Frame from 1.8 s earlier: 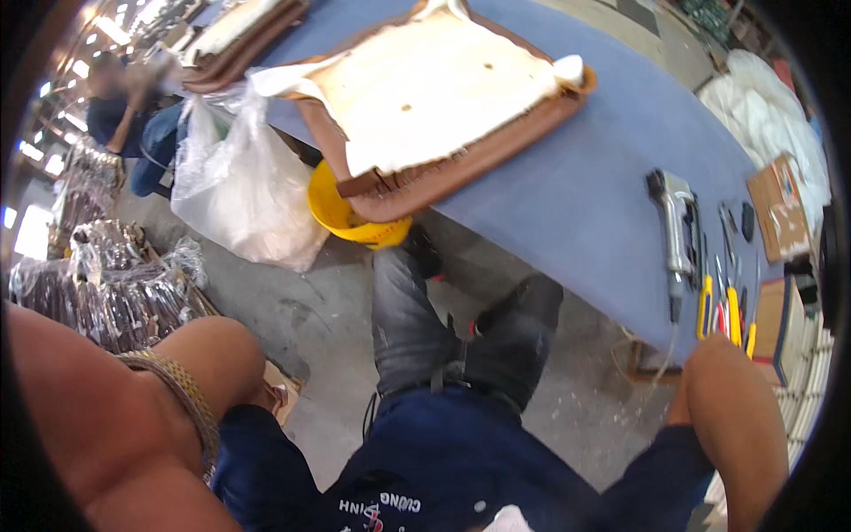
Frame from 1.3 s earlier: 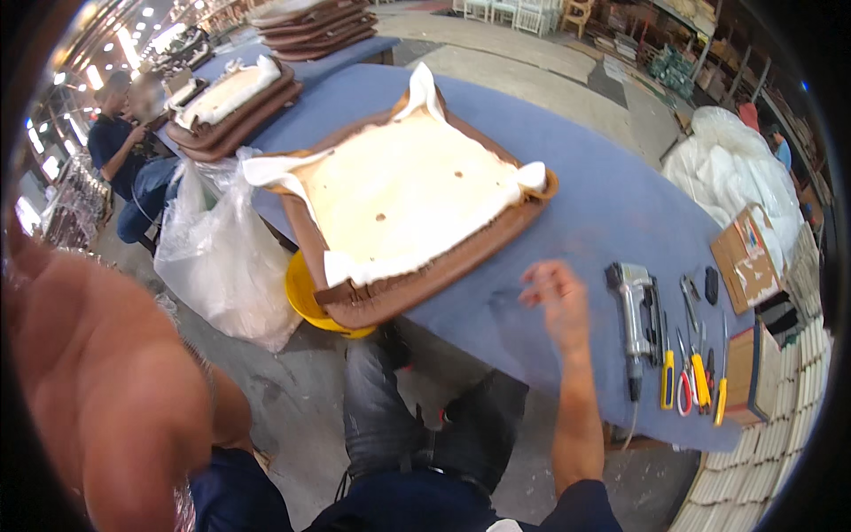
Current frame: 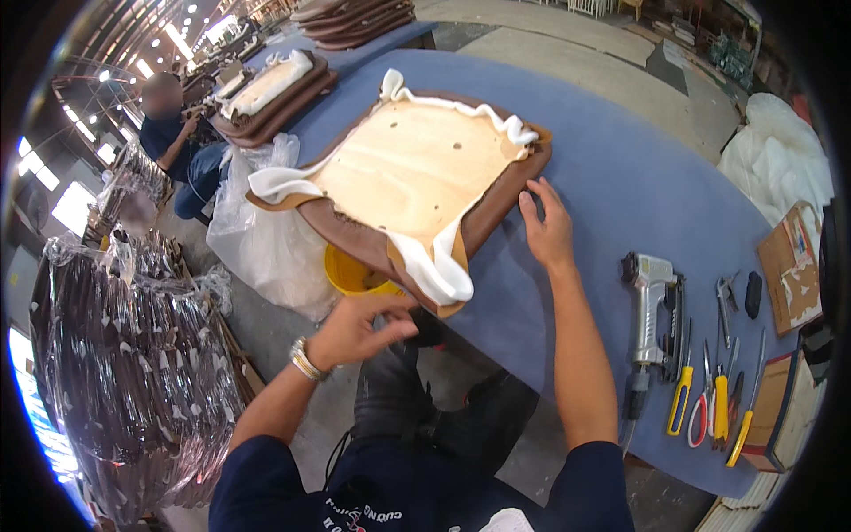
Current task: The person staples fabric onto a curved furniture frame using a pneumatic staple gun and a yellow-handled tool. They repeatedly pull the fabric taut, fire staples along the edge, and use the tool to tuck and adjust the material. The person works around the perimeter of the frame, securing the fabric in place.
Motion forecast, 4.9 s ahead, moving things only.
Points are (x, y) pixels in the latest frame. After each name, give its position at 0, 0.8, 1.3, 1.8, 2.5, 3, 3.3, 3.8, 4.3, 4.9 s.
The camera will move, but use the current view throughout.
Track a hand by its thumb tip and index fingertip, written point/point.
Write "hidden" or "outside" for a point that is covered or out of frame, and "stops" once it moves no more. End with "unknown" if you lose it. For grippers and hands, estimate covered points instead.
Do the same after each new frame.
brown leather seat cushion with plywood base: (415, 180) (369, 174) (392, 155) (432, 196) (430, 204) (428, 206) (428, 211) (425, 217) (409, 193) (404, 179)
silver pneumatic staple gun: (652, 317) (652, 317) (652, 317) (652, 317) (648, 304) (677, 301) (525, 378) (497, 351) (472, 396) (450, 398)
left hand: (408, 332)/(406, 289) (354, 234)/(338, 206) (398, 300)/(409, 180) (462, 315)/(440, 293) (442, 307)/(443, 299) (454, 288)/(452, 281) (456, 283)/(452, 273) (442, 291)/(437, 287) (383, 263)/(389, 206) (412, 296)/(391, 278)
right hand: (523, 194)/(530, 183) (347, 313)/(340, 215) (411, 224)/(415, 197) (452, 284)/(459, 269) (594, 267)/(613, 253) (661, 284)/(674, 282) (491, 386)/(511, 359) (458, 363)/(469, 343) (450, 410)/(463, 399) (438, 419)/(461, 389)

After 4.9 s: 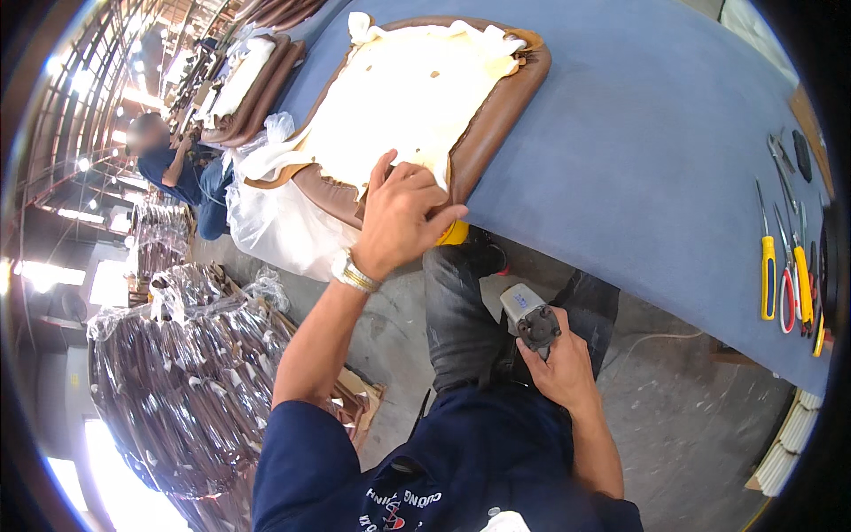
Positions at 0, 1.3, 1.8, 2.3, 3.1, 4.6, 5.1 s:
brown leather seat cushion with plywood base: (410, 109) (386, 138) (386, 121) (429, 107) (443, 106) (447, 141) (450, 142)
silver pneumatic staple gun: (529, 323) (459, 220) (536, 332) (537, 338) (531, 338) (581, 251) (559, 231)
left hand: (457, 220)/(428, 209) (431, 157)/(438, 150) (410, 152)/(409, 134) (440, 106)/(464, 100) (517, 166)/(476, 183) (544, 183)/(544, 186) (546, 180)/(548, 182)
right hand: (522, 351)/(539, 310) (489, 246)/(490, 230) (527, 353)/(536, 342) (528, 357)/(548, 333) (526, 359)/(545, 333) (558, 267)/(569, 243) (544, 253)/(552, 231)

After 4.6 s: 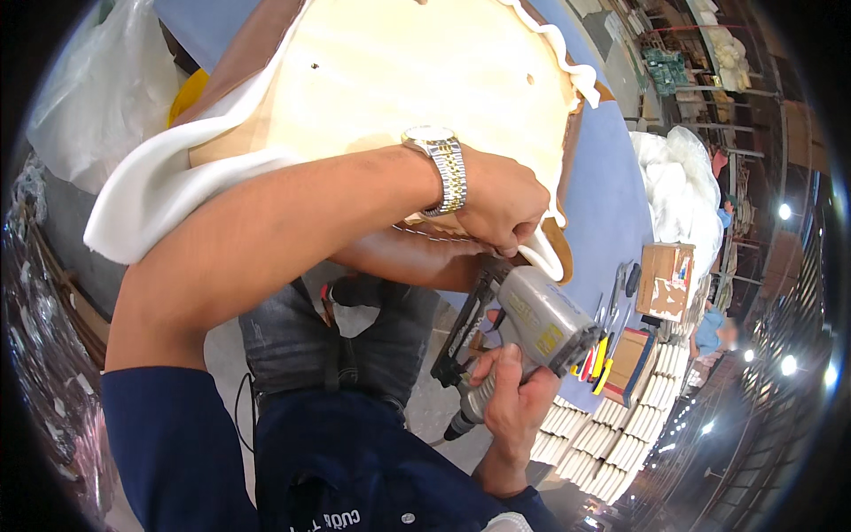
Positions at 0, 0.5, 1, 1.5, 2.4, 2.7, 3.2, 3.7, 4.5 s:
brown leather seat cushion with plywood base: (399, 113) (400, 116) (405, 101) (407, 115) (401, 102) (404, 100) (423, 103) (391, 104) (412, 103)
silver pneumatic staple gun: (519, 332) (511, 312) (518, 339) (518, 318) (523, 315) (522, 304) (511, 348) (519, 328) (509, 354)
left hand: (502, 250)/(491, 244) (496, 240)/(489, 237) (489, 233)/(484, 221) (490, 241)/(481, 233) (489, 235)/(476, 223) (488, 232)/(475, 221) (482, 236)/(474, 220) (484, 242)/(477, 233) (475, 237)/(460, 219)
right hand: (501, 343)/(503, 315) (490, 325)/(491, 299) (498, 352)/(513, 316) (495, 327)/(503, 295) (504, 328)/(512, 294) (506, 312)/(508, 283) (490, 364)/(498, 330) (495, 342)/(513, 303) (487, 369)/(500, 331)

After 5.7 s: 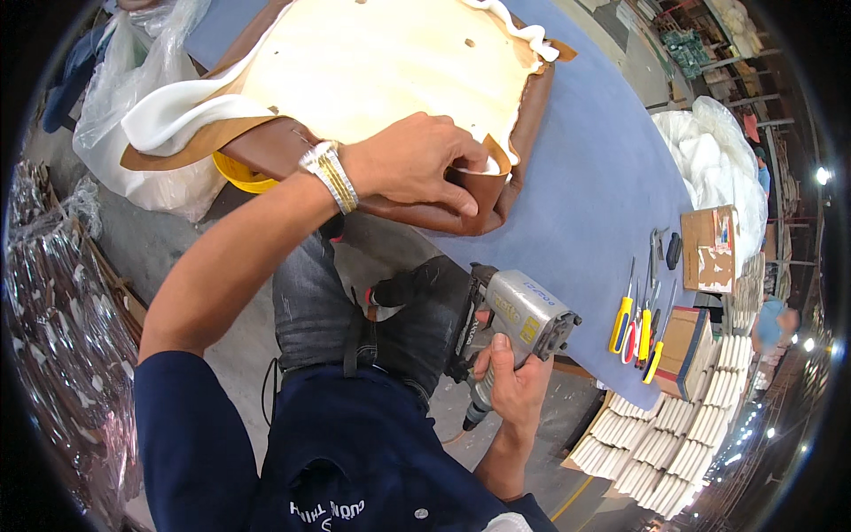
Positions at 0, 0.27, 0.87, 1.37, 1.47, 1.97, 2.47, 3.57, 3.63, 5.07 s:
brown leather seat cushion with plywood base: (388, 80) (387, 87) (383, 98) (387, 93) (384, 84) (384, 89) (375, 94) (380, 85) (379, 82) (422, 42)
silver pneumatic staple gun: (512, 326) (512, 296) (496, 284) (494, 255) (500, 286) (502, 321) (487, 294) (583, 252) stops
yellow and blue handled screwdriver: (621, 318) (621, 318) (621, 318) (621, 318) (621, 318) (621, 318) (621, 318) (621, 318) (621, 318) (459, 268)
left hand: (468, 204)/(459, 178) (472, 199)/(451, 183) (477, 195)/(463, 187) (463, 188)/(458, 184) (451, 188)/(447, 183) (454, 203)/(436, 181) (467, 188)/(449, 181) (386, 180)/(396, 159) (381, 184)/(391, 165) (394, 116)/(416, 78)
right hand: (495, 337)/(503, 302) (486, 316)/(501, 277) (487, 312)/(496, 275) (478, 283)/(481, 253) (476, 307)/(480, 277) (470, 341)/(485, 302) (456, 315)/(478, 280) (597, 265)/(611, 247) (610, 284)/(623, 269) (461, 313)/(473, 266)

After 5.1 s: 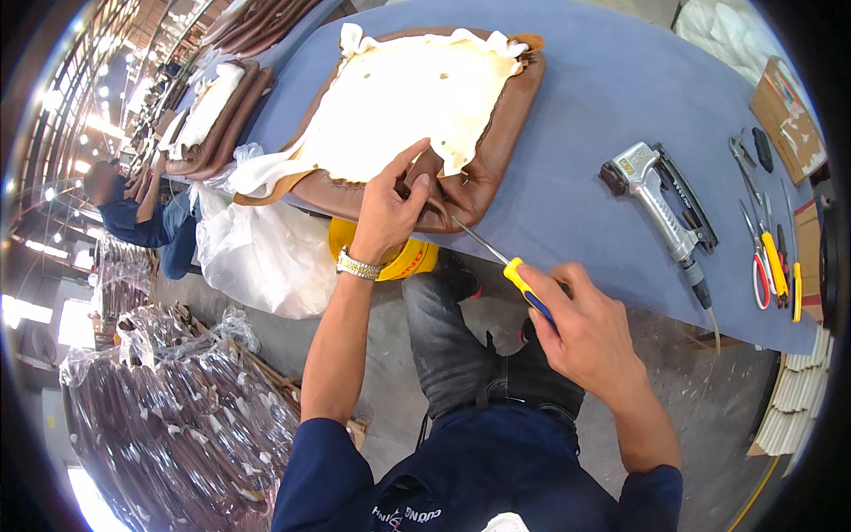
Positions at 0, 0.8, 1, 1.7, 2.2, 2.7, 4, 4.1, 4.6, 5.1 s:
brown leather seat cushion with plywood base: (406, 117) (393, 127) (395, 132) (402, 118) (410, 108) (407, 138) (405, 156) (407, 154) (412, 157) (415, 158)
silver pneumatic staple gun: (662, 206) (662, 206) (662, 206) (662, 206) (662, 206) (662, 206) (562, 283) (560, 287) (550, 266) (552, 279)
yellow and blue handled screwdriver: (521, 277) (509, 222) (503, 258) (475, 268) (551, 332) (738, 234) (734, 226) stops
left hand: (424, 181)/(423, 144) (427, 199)/(435, 144) (437, 202)/(442, 142) (418, 185)/(405, 119) (437, 162)/(434, 160) (486, 175)/(483, 170) (487, 196)/(474, 193) stops
right hand: (542, 317)/(529, 270) (547, 260)/(524, 223) (513, 281)/(509, 250) (489, 263)/(466, 257) (557, 326)/(548, 309) (733, 262)/(740, 226) (532, 311)/(542, 274) (529, 311)/(542, 270) (517, 294)/(533, 252) (515, 308)/(534, 264)

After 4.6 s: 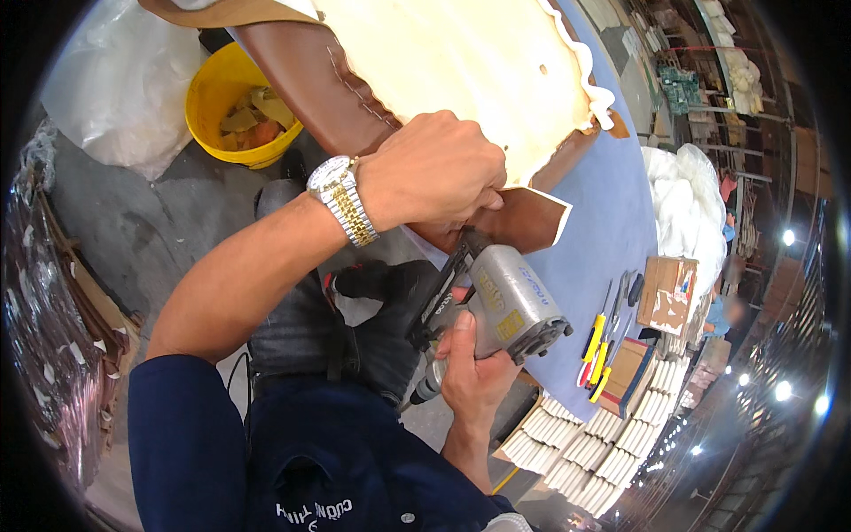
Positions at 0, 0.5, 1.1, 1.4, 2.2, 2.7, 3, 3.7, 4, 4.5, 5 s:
brown leather seat cushion with plywood base: (436, 82) (435, 85) (431, 98) (447, 91) (478, 92) (446, 90) (436, 91) (431, 94) (425, 93) (423, 101) (456, 119)
silver pneumatic staple gun: (495, 306) (495, 322) (501, 316) (494, 286) (450, 344) (458, 327) (471, 317) (482, 342) (484, 333) (485, 324) (482, 295)
left hand: (489, 198)/(472, 187) (488, 197)/(465, 189) (488, 209)/(470, 203) (475, 199)/(460, 185) (429, 213)/(443, 166) (477, 205)/(436, 177) (486, 209)/(447, 188) (496, 207)/(469, 195) (489, 194)/(461, 181) (492, 198)/(463, 187) (484, 193)/(453, 174)
right hand: (454, 318)/(487, 284) (448, 331)/(484, 297) (453, 325)/(487, 293) (463, 308)/(466, 284) (423, 369)/(428, 347) (427, 345)/(446, 309) (428, 332)/(456, 297) (449, 354)/(468, 317) (445, 346)/(458, 308) (427, 342)/(464, 301) (433, 317)/(441, 296)

